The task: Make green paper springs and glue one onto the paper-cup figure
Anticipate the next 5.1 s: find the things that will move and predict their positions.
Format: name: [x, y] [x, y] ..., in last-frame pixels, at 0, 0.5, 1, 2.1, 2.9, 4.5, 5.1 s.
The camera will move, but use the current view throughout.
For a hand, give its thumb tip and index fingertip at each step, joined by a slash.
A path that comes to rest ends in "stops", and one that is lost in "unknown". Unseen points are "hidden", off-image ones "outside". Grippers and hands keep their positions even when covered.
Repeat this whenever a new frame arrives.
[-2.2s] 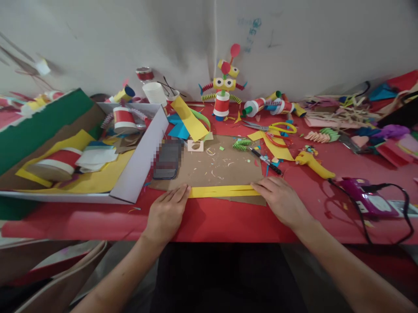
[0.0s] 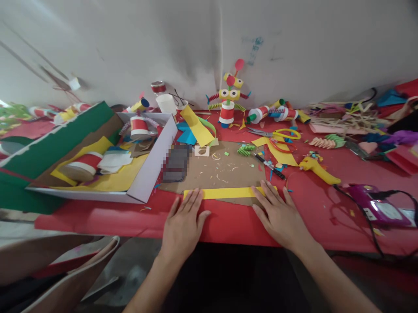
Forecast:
narrow folded yellow paper strip: [229, 193] [221, 195] [199, 182] [203, 162] [205, 161] [207, 189] [210, 191]
left hand: [207, 213]/[203, 192] [242, 191]/[243, 190] [231, 168]/[231, 170] [236, 161]/[238, 163] [235, 158]/[241, 155] [238, 184]/[241, 185] [228, 186]/[234, 182]
right hand: [258, 206]/[253, 187] [262, 201]/[256, 185] [241, 164]/[242, 165] [245, 157]/[244, 156] [244, 158]/[245, 157] [247, 179]/[245, 182] [241, 184]/[236, 185]

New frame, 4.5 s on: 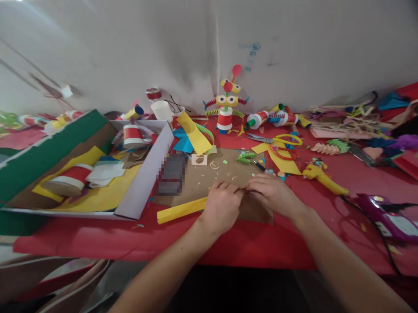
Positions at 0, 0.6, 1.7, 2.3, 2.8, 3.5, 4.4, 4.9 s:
narrow folded yellow paper strip: [206, 203] [208, 205] [222, 198] [219, 200] [218, 201] [216, 205] [208, 205] [212, 203]
left hand: [239, 197]/[242, 198] [229, 199]/[235, 194] [225, 198]/[221, 200] [215, 201]/[213, 204] [191, 205]/[187, 211] [180, 210]/[180, 208] [167, 212]/[175, 213] [162, 223]/[180, 216]
right hand: [248, 191]/[247, 195] [243, 197]/[237, 197] [252, 191]/[253, 192] [236, 215]/[226, 200] [236, 216]/[225, 200] [228, 200]/[225, 199] [249, 198]/[242, 200] [259, 198]/[239, 191]

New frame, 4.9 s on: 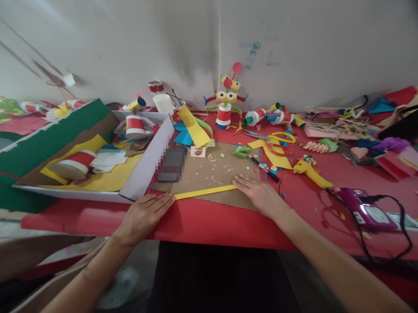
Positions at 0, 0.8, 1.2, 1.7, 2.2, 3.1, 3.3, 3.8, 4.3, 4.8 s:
yellow hot glue gun: [312, 173] [312, 173] [312, 173] [312, 173] [310, 165] [267, 178] [264, 178] [264, 178] [274, 176] [301, 171]
left hand: [161, 206]/[177, 202] [232, 182]/[230, 183] [234, 183]/[238, 181] [231, 178]/[234, 178] [226, 177]/[227, 179] [228, 177]/[227, 180] [226, 179]/[226, 182] [224, 179]/[225, 181] [225, 178]/[225, 181] [227, 182]/[227, 185]
right hand: [250, 188]/[233, 182] [251, 176]/[244, 173] [252, 178]/[245, 175] [297, 171]/[297, 159] [313, 172]/[319, 163] [259, 183]/[259, 192] [256, 184]/[256, 191] [255, 185]/[257, 194] [266, 180]/[267, 189] [305, 178]/[303, 160]

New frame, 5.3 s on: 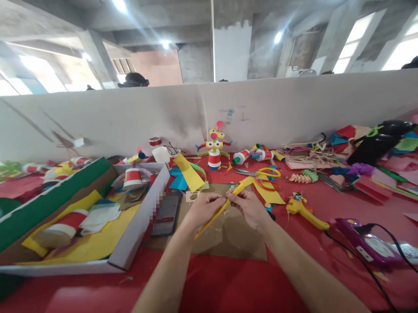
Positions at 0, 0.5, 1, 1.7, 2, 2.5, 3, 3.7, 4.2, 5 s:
narrow folded yellow paper strip: [224, 205] [210, 216] [209, 215] [220, 194] [260, 195] [242, 203] [219, 218] [224, 220] [226, 223] [225, 224]
yellow hot glue gun: [304, 212] [304, 212] [304, 212] [304, 212] [304, 212] [304, 212] [304, 212] [304, 212] [297, 208] [263, 228]
left hand: [227, 199]/[227, 208] [226, 206]/[228, 212] [226, 204]/[227, 209] [218, 198]/[224, 192] [229, 198]/[231, 188] [224, 199]/[229, 201] [207, 228]/[212, 225] [208, 230]/[212, 228] [218, 233]/[221, 225] [217, 235]/[217, 230]
right hand: [229, 195]/[229, 194] [234, 197]/[235, 197] [231, 197]/[231, 202] [238, 191]/[234, 192] [261, 180]/[256, 184] [238, 205]/[233, 202] [228, 214]/[224, 213] [264, 205]/[267, 203] [295, 211]/[296, 201] [257, 237]/[260, 244]

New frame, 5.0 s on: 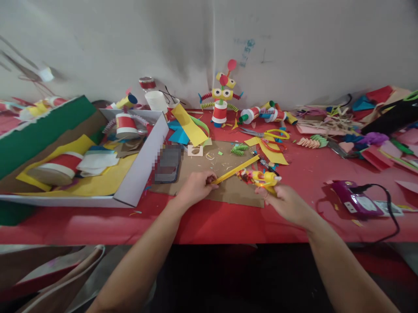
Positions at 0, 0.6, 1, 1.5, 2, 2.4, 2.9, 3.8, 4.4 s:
narrow folded yellow paper strip: [225, 177] [222, 179] [222, 178] [222, 177] [224, 177] [224, 176] [223, 159] [244, 146] [226, 134]
yellow hot glue gun: [266, 180] [244, 181] [251, 175] [267, 165] [280, 157] [284, 156] [305, 163] [310, 163] [310, 163]
left hand: [217, 185]/[217, 181] [216, 185]/[216, 183] [213, 185]/[215, 182] [213, 184]/[216, 181] [213, 183]/[214, 184] [211, 183]/[214, 185] [200, 169]/[203, 171] [216, 153]/[217, 157] [202, 145]/[204, 148]
right hand: [259, 187]/[258, 193] [239, 189]/[249, 203] [244, 182]/[256, 194] [258, 171]/[265, 183] [269, 164]/[272, 173] [273, 162]/[276, 172] [302, 171]/[307, 167] [249, 139]/[248, 142] [308, 125]/[294, 135]

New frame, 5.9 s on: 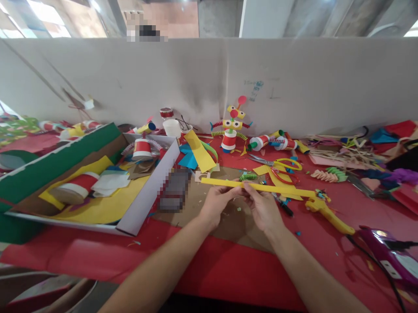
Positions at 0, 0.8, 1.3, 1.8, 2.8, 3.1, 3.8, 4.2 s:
narrow folded yellow paper strip: [256, 187] [212, 162] [240, 183] [220, 175] [266, 169] [269, 170] [235, 177] [225, 180]
wide yellow paper strip: [201, 152] [201, 152] [201, 152] [201, 152] [201, 152] [201, 152] [210, 158] [207, 196]
left hand: [241, 188]/[243, 187] [199, 163]/[201, 163] [236, 185]/[235, 185] [218, 175]/[218, 176] [164, 160]/[164, 152] [205, 177]/[205, 171] [202, 164]/[199, 154] [152, 170]/[178, 189]
right hand: [244, 184]/[243, 182] [240, 191]/[242, 188] [243, 185]/[240, 187] [266, 174]/[266, 176] [288, 176]/[288, 178] [288, 176]/[288, 179] [258, 179]/[260, 180] [262, 183]/[242, 171]

